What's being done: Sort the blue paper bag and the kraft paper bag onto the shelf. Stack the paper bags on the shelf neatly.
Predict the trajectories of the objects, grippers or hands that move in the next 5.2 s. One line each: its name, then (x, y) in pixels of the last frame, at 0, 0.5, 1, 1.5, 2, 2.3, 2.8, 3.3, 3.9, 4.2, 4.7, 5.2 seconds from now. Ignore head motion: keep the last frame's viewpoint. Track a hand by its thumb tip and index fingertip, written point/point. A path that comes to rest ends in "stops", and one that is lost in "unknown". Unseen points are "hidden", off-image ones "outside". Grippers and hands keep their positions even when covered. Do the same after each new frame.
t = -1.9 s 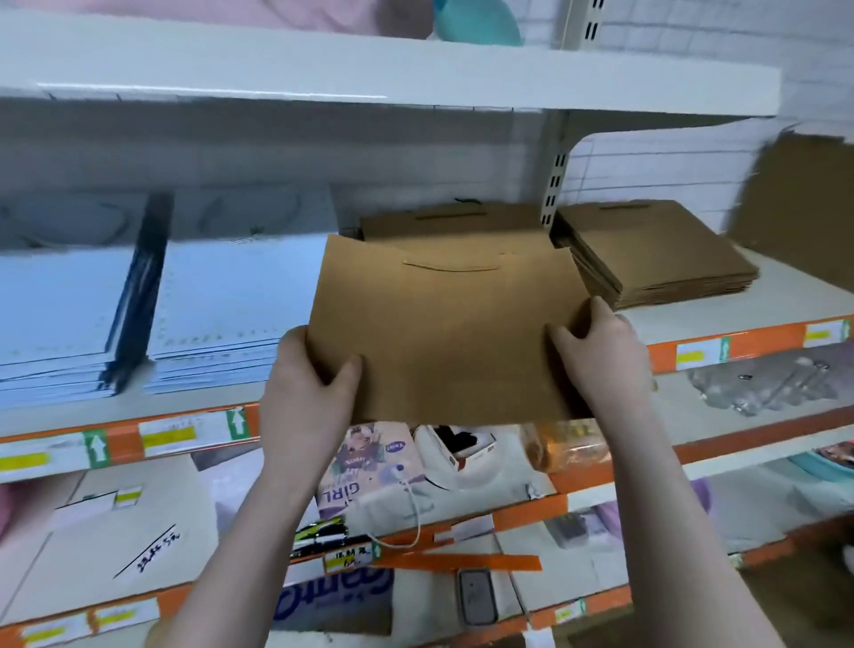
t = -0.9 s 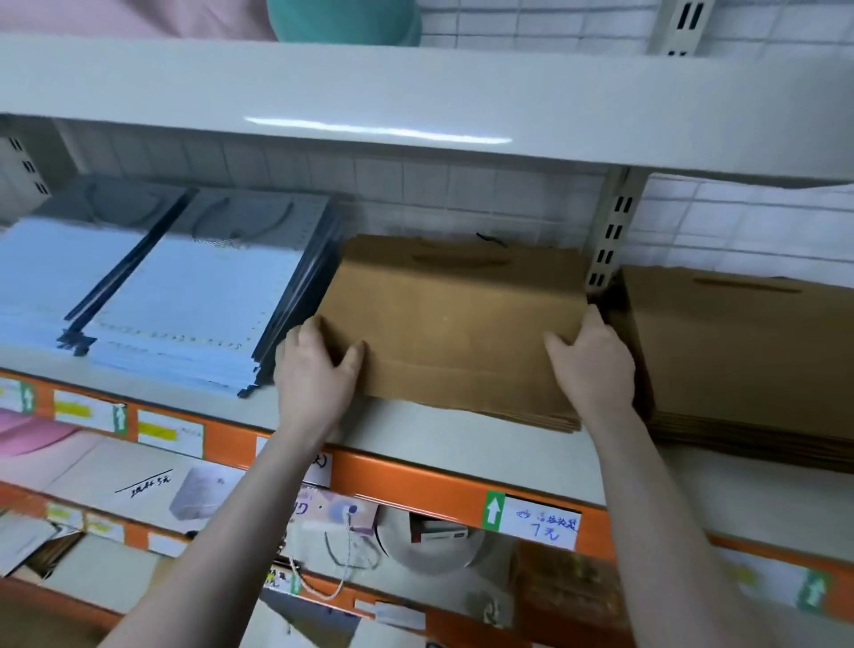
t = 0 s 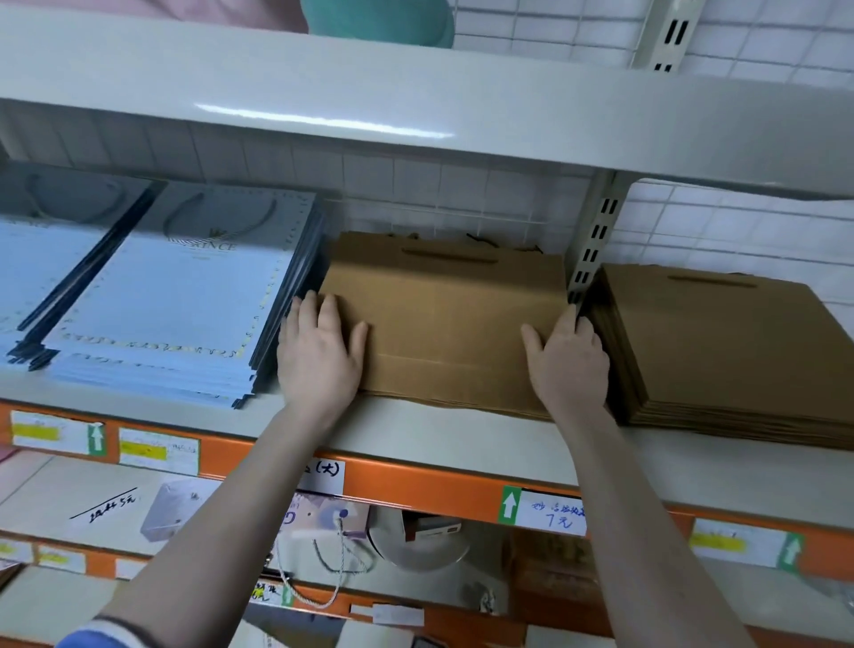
kraft paper bag: (447, 325) (439, 362) (441, 357) (438, 342) (466, 349) (552, 365) (754, 384) (745, 339) (759, 353) (745, 338) (799, 356) (768, 340)
stack of small kraft paper bags: (734, 347) (734, 347) (734, 347) (734, 347) (734, 347) (734, 347) (734, 347) (734, 347) (734, 347) (728, 425) (767, 436) (738, 424)
left hand: (358, 323)/(324, 303) (374, 353)/(332, 326) (361, 373)/(299, 347) (354, 347)/(297, 317) (381, 347)/(322, 309) (467, 365)/(404, 327) (689, 397)/(616, 359) (682, 347)/(625, 322) (770, 392)/(661, 335) (757, 375)/(644, 332) (797, 435)/(684, 330) (749, 418)/(676, 362)
right hand: (526, 325)/(576, 303) (513, 343)/(572, 323) (522, 341)/(577, 358) (547, 317)/(586, 319) (577, 329)/(623, 317) (667, 347)/(700, 346) outside (834, 341)/(843, 336) (826, 356)/(837, 339) (810, 337)/(825, 326) outside/(825, 364) (842, 427)/(814, 352)

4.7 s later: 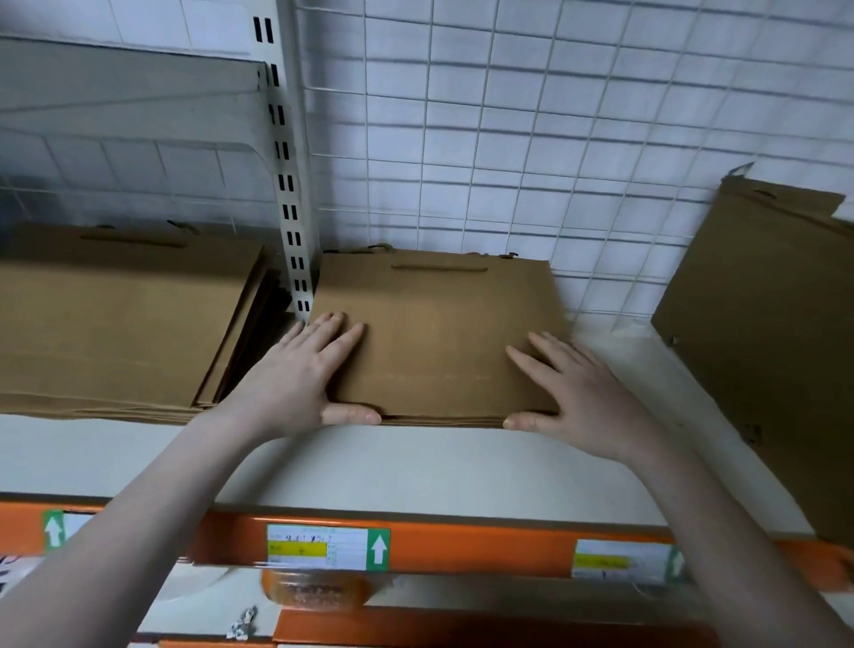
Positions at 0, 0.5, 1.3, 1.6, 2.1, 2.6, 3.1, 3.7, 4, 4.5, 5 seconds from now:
left hand: (377, 421)/(361, 314) (389, 405)/(369, 349) (359, 421)/(386, 333) (356, 419)/(373, 325) (368, 439)/(291, 337) (359, 424)/(292, 347) (354, 430)/(300, 350) (321, 424)/(283, 345) (316, 419)/(285, 342) (324, 415)/(287, 342) (330, 413)/(291, 335)
right hand: (513, 419)/(505, 340) (497, 406)/(496, 328) (511, 420)/(485, 334) (512, 419)/(504, 322) (577, 342)/(576, 336) (603, 328)/(560, 333) (591, 331)/(560, 337) (583, 324)/(556, 328) (583, 323)/(555, 324) stops

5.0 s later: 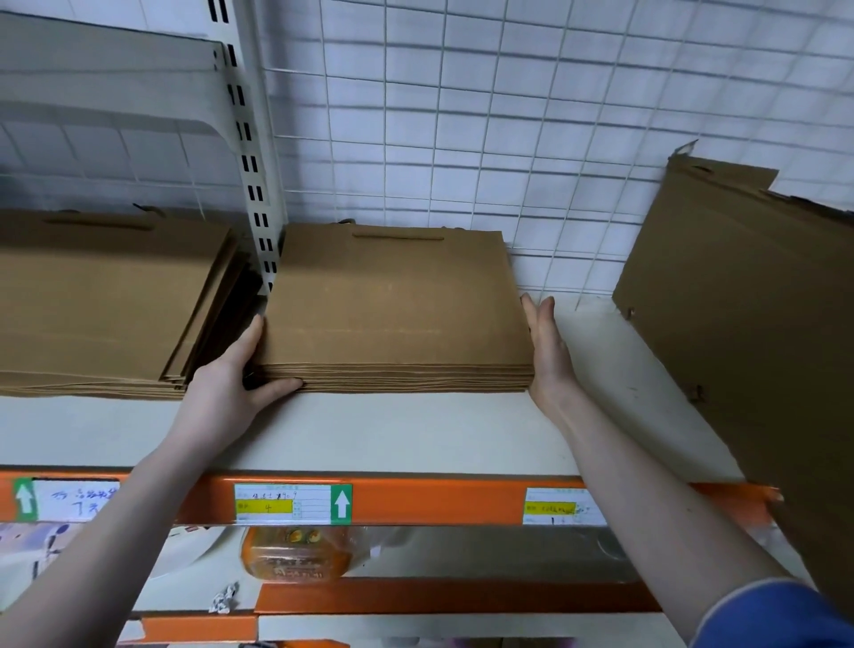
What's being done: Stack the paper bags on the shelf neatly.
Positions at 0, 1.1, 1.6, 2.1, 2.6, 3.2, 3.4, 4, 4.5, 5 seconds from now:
kraft paper bag: (395, 295) (391, 296) (392, 297) (394, 299) (396, 299) (400, 304) (388, 303) (351, 298) stops
stack of large kraft paper bags: (83, 297) (83, 297) (83, 297) (83, 297) (83, 297) (35, 303) (26, 306) (52, 299) (53, 291) (79, 289)
stack of small kraft paper bags: (398, 378) (395, 379) (395, 380) (396, 382) (398, 382) (352, 381) stops
left hand: (297, 384)/(258, 310) (298, 373)/(265, 304) (326, 379)/(301, 322) (349, 376)/(305, 320) (348, 375)/(300, 322) (226, 388)/(156, 340) (114, 402)/(46, 314) outside outside outside
right hand: (545, 295)/(519, 295) (485, 313)/(506, 280) (456, 368)/(453, 310) (445, 369)/(453, 310) (446, 357)/(459, 327) (352, 367)/(382, 328) (277, 365)/(312, 318) (91, 388)/(152, 331) (94, 370)/(149, 306) (111, 386)/(166, 313)

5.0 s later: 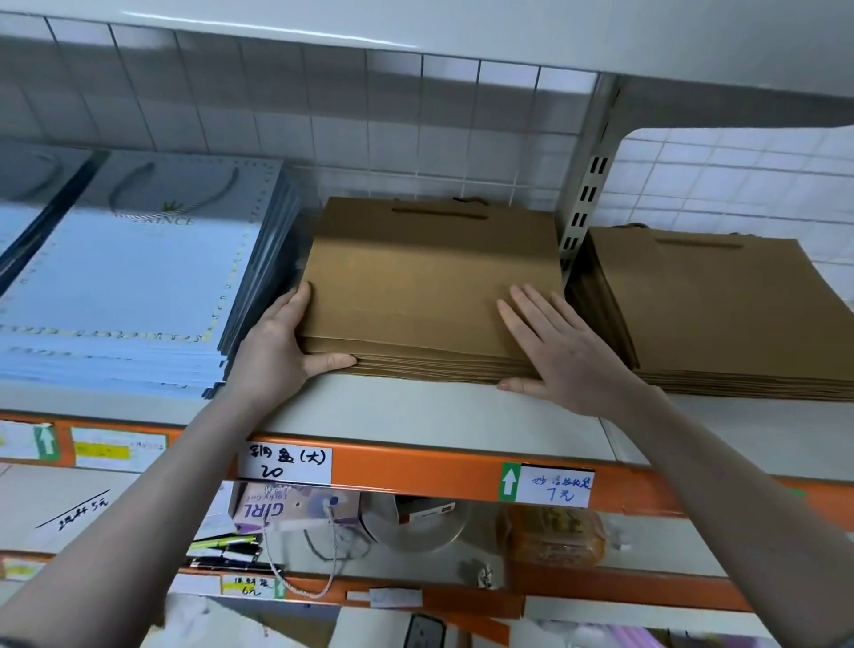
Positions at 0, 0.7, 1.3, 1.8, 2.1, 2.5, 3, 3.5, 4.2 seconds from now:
stack of large kraft paper bags: (435, 283) (443, 285) (448, 281) (443, 280) (442, 284) (441, 281) (440, 285) (440, 286) (456, 292)
left hand: (353, 359)/(307, 275) (354, 377)/(320, 281) (359, 370)/(321, 271) (348, 358)/(322, 275) (348, 343)/(321, 275) (359, 349)/(353, 304) (381, 381)/(383, 291) (382, 369)/(399, 284) (401, 379)/(365, 264)
right hand: (496, 378)/(509, 309) (507, 385)/(513, 307) (505, 363)/(517, 299) (501, 361)/(504, 288) (492, 354)/(490, 292) (477, 345)/(466, 294) (504, 389)/(494, 298) (503, 384)/(485, 301) (619, 325)/(606, 311)

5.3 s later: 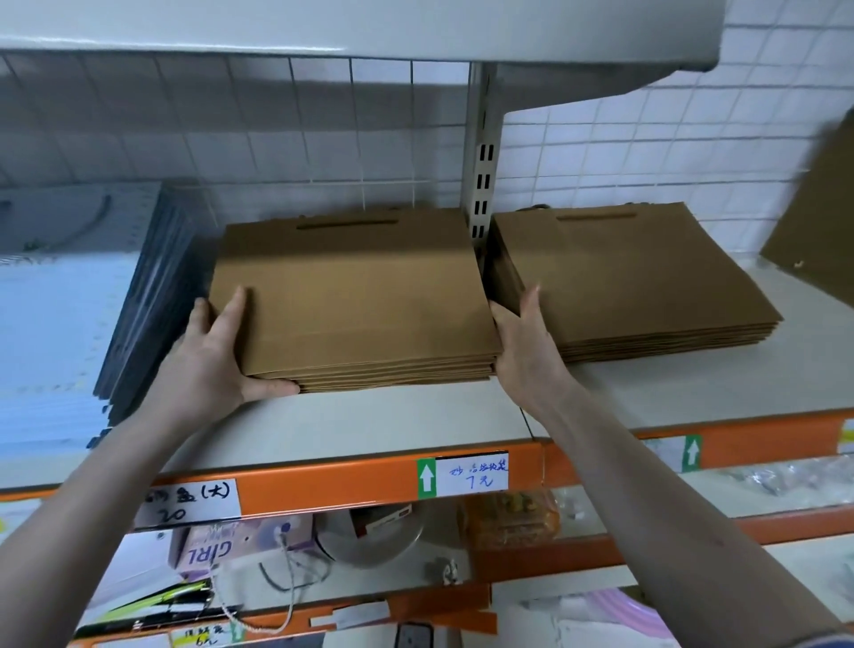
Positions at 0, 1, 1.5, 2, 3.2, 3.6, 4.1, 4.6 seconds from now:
stack of large kraft paper bags: (355, 293) (352, 294) (348, 295) (347, 296) (342, 287) (344, 289) (336, 288) (338, 295)
left hand: (297, 391)/(242, 283) (288, 393)/(230, 297) (282, 399)/(232, 298) (263, 400)/(226, 300) (263, 367)/(223, 297) (265, 400)/(224, 289) (262, 396)/(222, 282) (251, 405)/(233, 288)
right hand: (508, 286)/(474, 306) (505, 286)/(480, 297) (503, 275)/(472, 305) (498, 291)/(467, 313) (435, 352)/(468, 279) (421, 383)/(413, 294) (421, 387)/(407, 283) (361, 374)/(338, 293)

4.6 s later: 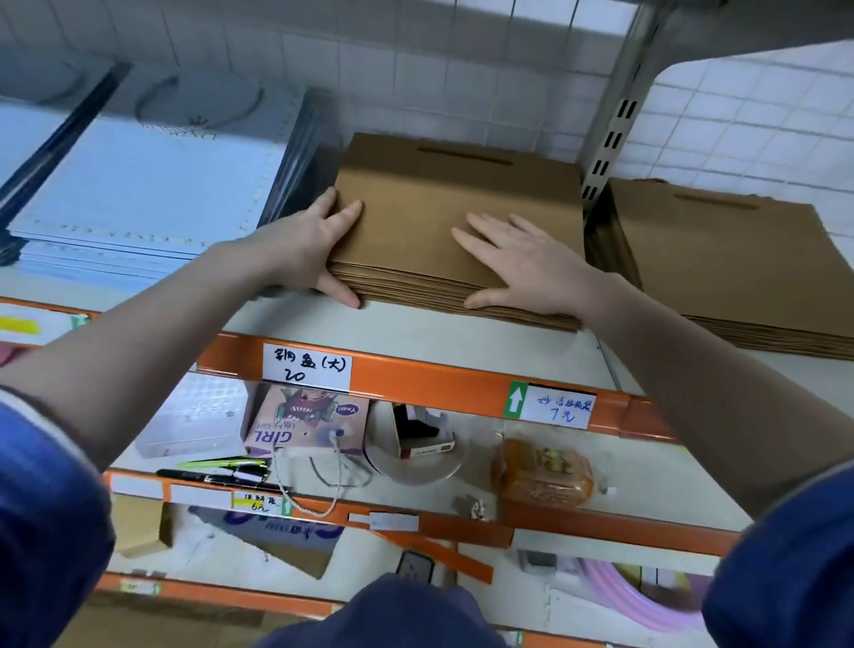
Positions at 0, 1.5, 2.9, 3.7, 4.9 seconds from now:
stack of large kraft paper bags: (456, 222) (463, 222) (480, 224) stops
left hand: (360, 305)/(359, 197) (370, 290)/(402, 209) (423, 259)/(353, 199) (393, 243)/(320, 216) (401, 246)/(330, 222)
right hand: (463, 299)/(454, 221) (513, 319)/(554, 223) (538, 300)/(586, 259) (531, 294)/(584, 259) (539, 281)/(589, 258)

